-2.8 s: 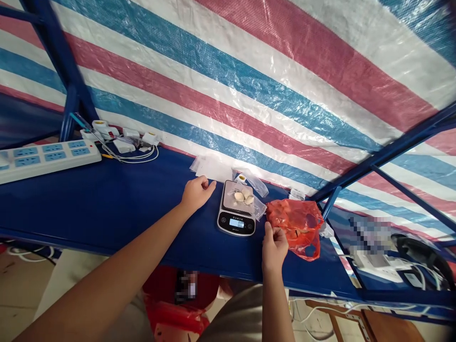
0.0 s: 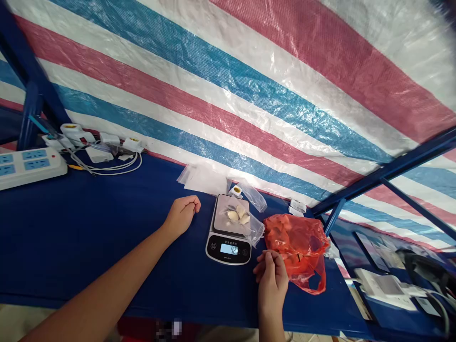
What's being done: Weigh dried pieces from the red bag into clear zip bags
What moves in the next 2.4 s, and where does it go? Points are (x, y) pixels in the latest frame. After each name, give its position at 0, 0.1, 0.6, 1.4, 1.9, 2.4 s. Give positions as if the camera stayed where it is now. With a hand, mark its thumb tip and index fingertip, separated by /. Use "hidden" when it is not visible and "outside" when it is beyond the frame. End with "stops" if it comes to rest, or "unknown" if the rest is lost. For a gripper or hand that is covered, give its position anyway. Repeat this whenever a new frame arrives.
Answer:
right hand: (270, 251)/(263, 254) (270, 251)/(263, 255) (274, 256)/(264, 259) (289, 261)/(289, 265) (304, 250)/(298, 243) (291, 239)/(284, 244)

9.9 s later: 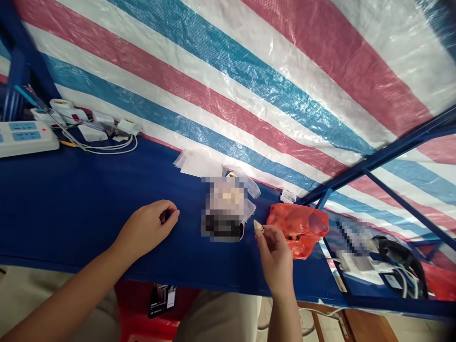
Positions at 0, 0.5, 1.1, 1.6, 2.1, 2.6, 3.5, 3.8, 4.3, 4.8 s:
clear zip bag with dried pieces: (233, 200) (233, 200) (233, 200) (233, 200) (233, 200) (233, 200) (233, 200) (233, 200) (232, 199) (235, 188)
small pale dried piece: (258, 226) (252, 206) (244, 209) (244, 209) (244, 208) (243, 207) (263, 214) (254, 219) hidden hidden
right hand: (259, 230)/(261, 227) (254, 211)/(255, 208) (249, 214)/(250, 209) (260, 221)/(261, 216) (258, 217)/(258, 213) (246, 209)/(252, 207) (261, 216)/(270, 217) (251, 218)/(257, 220) (245, 201)/(246, 199) (254, 176)/(243, 178)

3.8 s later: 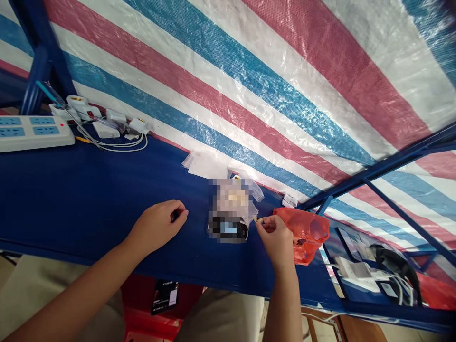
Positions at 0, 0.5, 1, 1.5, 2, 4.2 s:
clear zip bag with dried pieces: (237, 201) (238, 201) (244, 190) (236, 197) stops
left hand: (188, 212)/(182, 219) (188, 211)/(181, 220) (186, 211)/(181, 219) (208, 208)/(204, 193) (223, 192)/(225, 193) (185, 207)/(182, 208)
right hand: (257, 220)/(262, 223) (252, 204)/(252, 202) (266, 180)/(255, 182) (262, 181)/(252, 182) (261, 178)/(249, 177) (263, 229)/(261, 238)

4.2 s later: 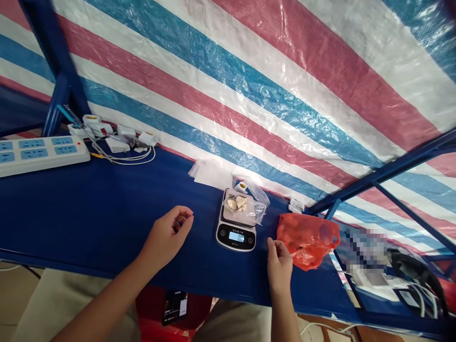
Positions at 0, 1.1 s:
left hand: (194, 217)/(192, 218) (200, 228)/(194, 199)
right hand: (271, 236)/(270, 246) (263, 221)/(269, 216)

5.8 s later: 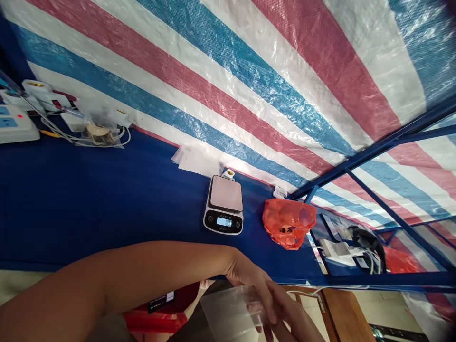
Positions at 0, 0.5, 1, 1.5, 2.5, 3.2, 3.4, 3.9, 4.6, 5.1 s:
clear zip bag: (232, 312) (237, 310) (237, 309) (236, 310) (258, 287) (248, 284) (247, 279) (250, 284) (247, 284) (265, 271)
long pale dried slice: hidden hidden hidden hidden hidden hidden (284, 218) (280, 259) (254, 277) (260, 272)
left hand: (271, 333)/outside (279, 320)/(282, 320) (281, 323)/(284, 316) (281, 321)/(286, 315) (272, 309)/(288, 281) (278, 291)/(285, 272) (278, 279)/(283, 264) (270, 304)/(281, 282) (269, 287)/(283, 271) (276, 276)/(282, 274)
right hand: (262, 304)/(251, 279) (278, 298)/(264, 281) (298, 226)/(291, 223) (276, 230)/(275, 229) (287, 263)/(280, 260) (278, 220)/(277, 217) (283, 219)/(283, 213) (275, 266)/(269, 256) (274, 266)/(266, 267) (284, 253)/(284, 265)

